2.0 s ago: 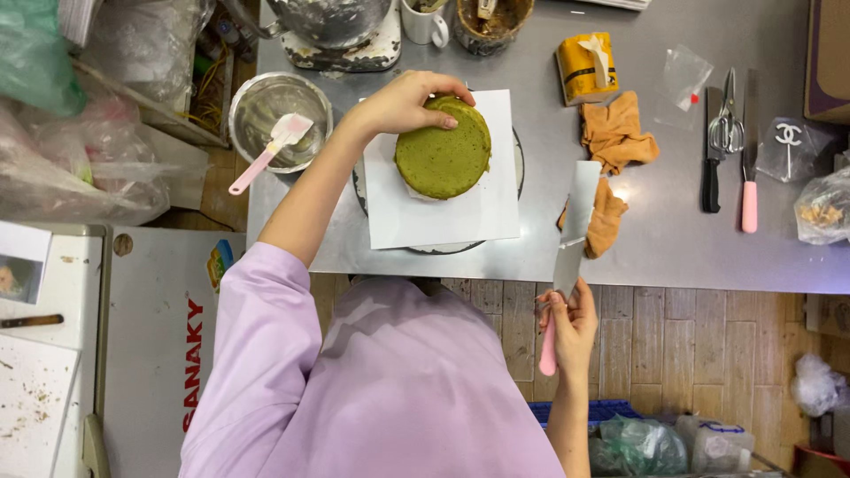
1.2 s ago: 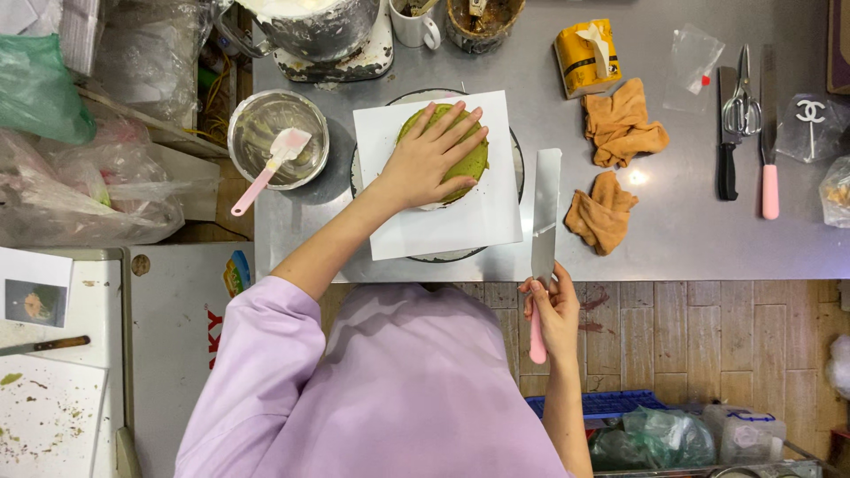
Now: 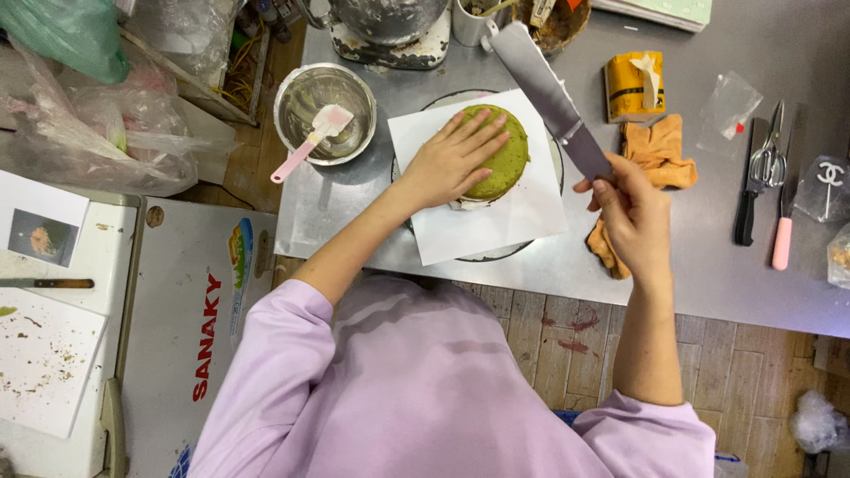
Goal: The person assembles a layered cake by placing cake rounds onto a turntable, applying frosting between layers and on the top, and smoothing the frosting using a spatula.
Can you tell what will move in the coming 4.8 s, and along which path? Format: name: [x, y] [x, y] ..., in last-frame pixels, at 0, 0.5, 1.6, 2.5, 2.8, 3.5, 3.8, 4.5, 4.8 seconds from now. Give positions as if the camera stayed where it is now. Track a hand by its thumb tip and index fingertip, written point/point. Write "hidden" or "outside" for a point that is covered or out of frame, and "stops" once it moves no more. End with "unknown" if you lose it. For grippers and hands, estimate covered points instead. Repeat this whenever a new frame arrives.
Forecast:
green round cake layer: [486, 153] [477, 159] [477, 159] [477, 159] [477, 159] [463, 179] [453, 148] [475, 184] [468, 187]
long metal icing spatula with pink handle: [578, 139] [661, 202] [592, 84] [403, 16] [380, 39] [445, 144] [445, 150] [457, 138] [451, 140]
white square cake board: [477, 178] [477, 178] [472, 175] [466, 196] [463, 190] [450, 183] [456, 182] [459, 173] [454, 175]
round cake turntable: [478, 177] [478, 177] [474, 176] [464, 196] [461, 190] [447, 183] [450, 182] [456, 185] [446, 185]
left hand: [491, 173]/[506, 130] [484, 127]/[492, 83] [416, 198]/[397, 187] [415, 206]/[394, 191] [408, 199]/[396, 187] [411, 208]/[391, 190] [416, 215]/[397, 202] [397, 187]/[385, 169] [392, 185]/[382, 155]
right hand: [598, 183]/[595, 153] [657, 244]/[666, 218] [620, 97]/[611, 83] [417, 30]/[417, 23] [438, 63]/[408, 36] [443, 157]/[451, 150] [448, 164]/[451, 155] [453, 154]/[460, 151] [448, 159]/[455, 153]

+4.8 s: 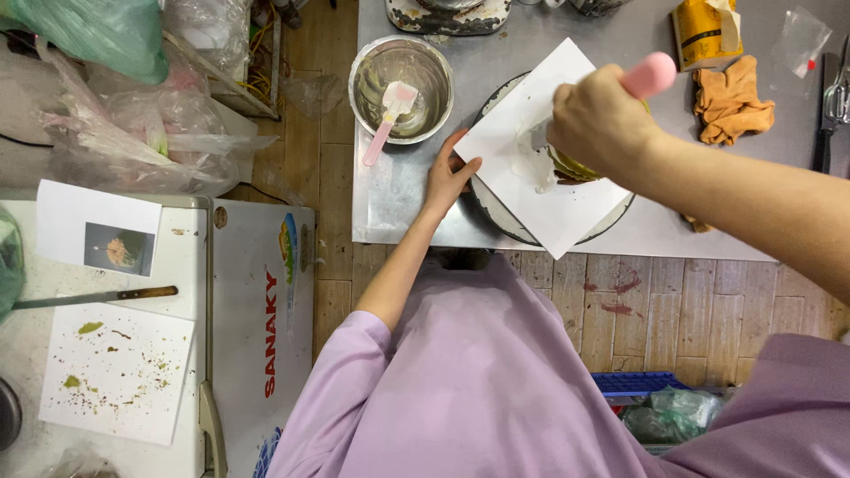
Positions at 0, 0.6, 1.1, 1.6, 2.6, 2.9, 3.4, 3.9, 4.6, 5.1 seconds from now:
green round cake layer: [574, 161] [574, 150] [577, 117] [587, 169] [605, 157] stops
long metal icing spatula with pink handle: [594, 112] [583, 96] [613, 128] [610, 123] outside [488, 27] [490, 9] outside outside outside
white square cake board: [560, 149] [553, 146] [560, 148] [561, 159] [563, 169] [564, 162] stops
left hand: [479, 162]/[462, 131] [483, 194]/[458, 166] [476, 163]/[461, 134] [512, 242]/[512, 228] [507, 214]/[447, 168] [511, 215]/[454, 173] [518, 222]/[475, 185] [520, 218]/[478, 181] [520, 218]/[477, 178] [521, 217]/[483, 182]
right hand: [588, 133]/[597, 126] [573, 120]/[586, 115] [595, 141]/[609, 144] [598, 148]/[610, 147] [492, 32]/outside [495, 78]/[494, 42] [487, 40]/[484, 41] [585, 51]/[571, 30] outside outside

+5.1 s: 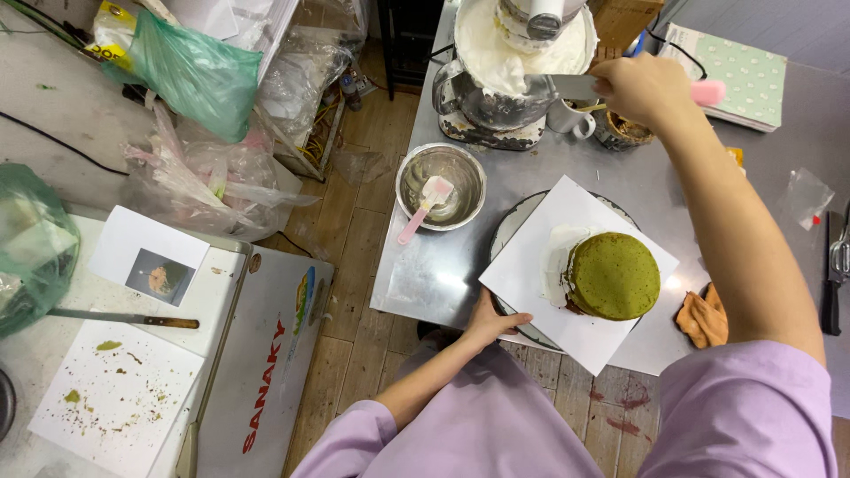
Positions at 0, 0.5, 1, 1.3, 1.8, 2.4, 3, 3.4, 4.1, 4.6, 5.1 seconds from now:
green round cake layer: [615, 276] [615, 276] [601, 283] [598, 279] [605, 280] [595, 260] [595, 278] [595, 278] [590, 278] [558, 281] [579, 289]
long metal icing spatula with pink handle: [591, 88] [609, 175] [618, 257] [614, 247] [613, 226] [593, 293] [562, 191] [552, 94] [543, 163] [576, 255] [595, 252]
white square cake board: [579, 275] [575, 268] [575, 264] [573, 261] [573, 267] [569, 267] [568, 269] [566, 270] [569, 269] [563, 263] [571, 267]
left hand: [530, 316]/[497, 276] [521, 307]/[489, 273] [526, 311]/[509, 294] [537, 319]/[521, 302] [545, 333]/[535, 318] [506, 293]/[492, 274] [508, 303]/[487, 278] [513, 305]/[491, 277] [500, 277]/[484, 259] [498, 284]/[491, 273] [514, 307]/[509, 299]
right hand: [604, 87]/[599, 79] [666, 207]/[626, 176] [616, 267]/[618, 267] [612, 262]/[623, 264] [603, 247]/[613, 250] [598, 295]/[607, 297] [597, 194]/[586, 183] [546, 75]/[547, 72] [600, 176]/[575, 154] [582, 278]/[587, 270] [590, 267]/[596, 268]

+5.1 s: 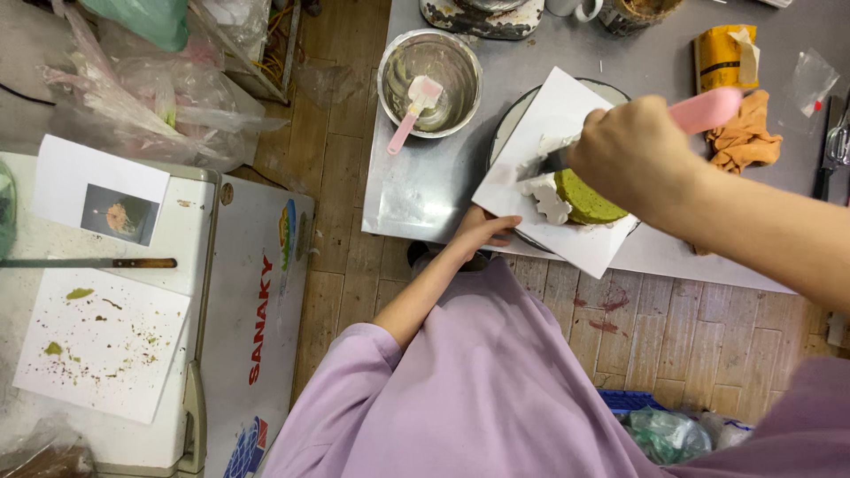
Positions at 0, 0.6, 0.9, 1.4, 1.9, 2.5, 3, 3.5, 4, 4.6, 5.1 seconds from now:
green round cake layer: [587, 193] [593, 150] [590, 150] [590, 191] [596, 173] [592, 179] [582, 162] [595, 163] [589, 168] [589, 168] [578, 151]
long metal icing spatula with pink handle: [618, 141] [603, 178] [604, 189] [618, 139] outside outside [612, 102] [610, 119] [584, 35] outside [581, 148]
white square cake board: [575, 173] [571, 171] [569, 169] [572, 177] [566, 173] [568, 180] [561, 170] [568, 170] [566, 173] [564, 178] [557, 164]
left hand: [516, 219]/[509, 212] [509, 213]/[501, 206] [506, 208]/[498, 200] [502, 204]/[492, 193] [514, 224]/[510, 216] [504, 214]/[501, 208] [495, 212]/[484, 194] [508, 223]/[500, 205] [523, 243]/[512, 219] [518, 243]/[509, 220] [485, 203]/[481, 187]
right hand: [611, 159]/[618, 159] [598, 184]/[608, 180] [594, 186]/[610, 185] [604, 163]/[585, 154] outside outside [630, 120]/[615, 112] [651, 110]/[653, 111] outside outside [621, 148]/[572, 121]

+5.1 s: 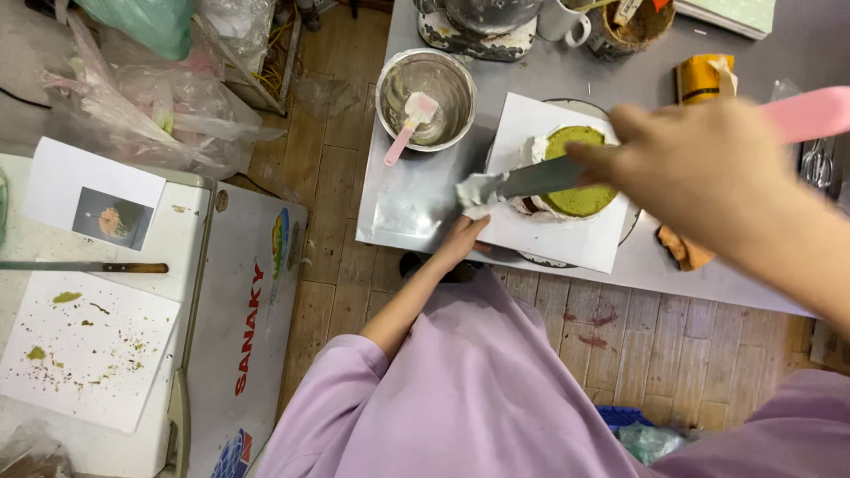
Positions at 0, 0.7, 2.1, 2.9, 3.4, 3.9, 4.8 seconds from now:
green round cake layer: [579, 170] [574, 152] [585, 208] [581, 151] [569, 184] [580, 135] [598, 149]
long metal icing spatula with pink handle: [584, 167] [604, 173] [589, 157] [595, 180] [579, 140] [600, 164] [629, 174]
left hand: [487, 218]/[482, 202] [500, 231]/[495, 217] [524, 264]/[516, 242] [494, 235]/[487, 214] [516, 245]/[492, 224] [496, 224]/[475, 197] [528, 280]/[535, 246]
right hand: [624, 169]/[577, 141] [585, 191]/[593, 187] [579, 177]/[586, 176] [580, 200]/[592, 198] [568, 153]/[581, 152] [587, 179]/[597, 177] [607, 183]/[618, 184]

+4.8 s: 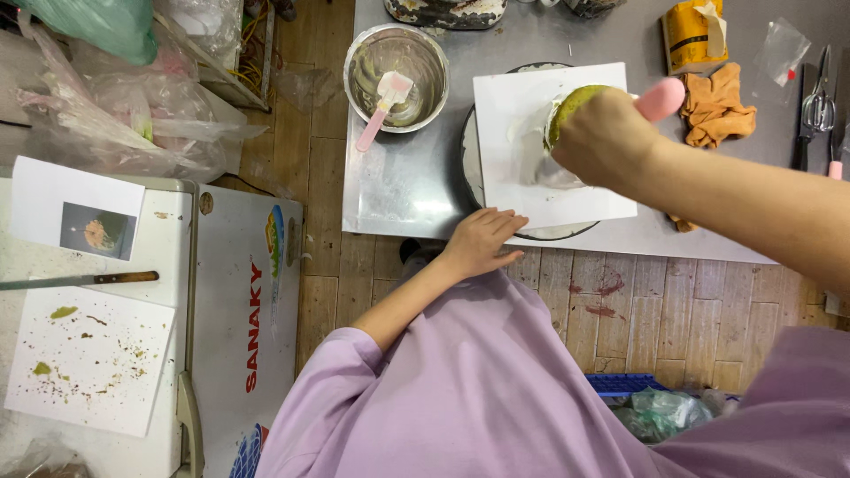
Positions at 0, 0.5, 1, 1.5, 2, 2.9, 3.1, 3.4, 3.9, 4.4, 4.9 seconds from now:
green round cake layer: [579, 112] [593, 124] [578, 183] [587, 159] [596, 133] [567, 142] [571, 147] [588, 173] [575, 141] [567, 174] [553, 118]
long metal icing spatula with pink handle: [611, 133] [615, 152] [592, 139] [600, 170] [590, 166] [612, 181] [608, 170] [598, 143] [614, 197] [581, 145] [594, 153]
white square cake board: [555, 146] [559, 151] [556, 163] [559, 171] [559, 169] [562, 175] [564, 172] [562, 166] [560, 170] [554, 166] [545, 161]
round cake turntable: [546, 151] [547, 155] [549, 159] [554, 166] [558, 162] [549, 164] [547, 164] [546, 159] [549, 161] stops
left hand: [520, 253]/[525, 219] [499, 228]/[493, 202] [500, 213]/[490, 178] [513, 253]/[505, 227] [520, 247]/[504, 217] [537, 281]/[527, 252] [545, 291]/[540, 261] [546, 288]/[546, 263] [523, 263]/[503, 230] [572, 280]/[562, 245] [536, 255]/[516, 221]
right hand: [590, 145]/[600, 144] [594, 167]/[600, 163] [586, 165]/[596, 165] [587, 187]/[599, 190] [576, 191]/[582, 188] [599, 194]/[610, 197] [600, 188]/[614, 192] [589, 169]/[601, 169] [607, 207]/[620, 213] [568, 176]/[575, 172] [581, 169]/[592, 168]

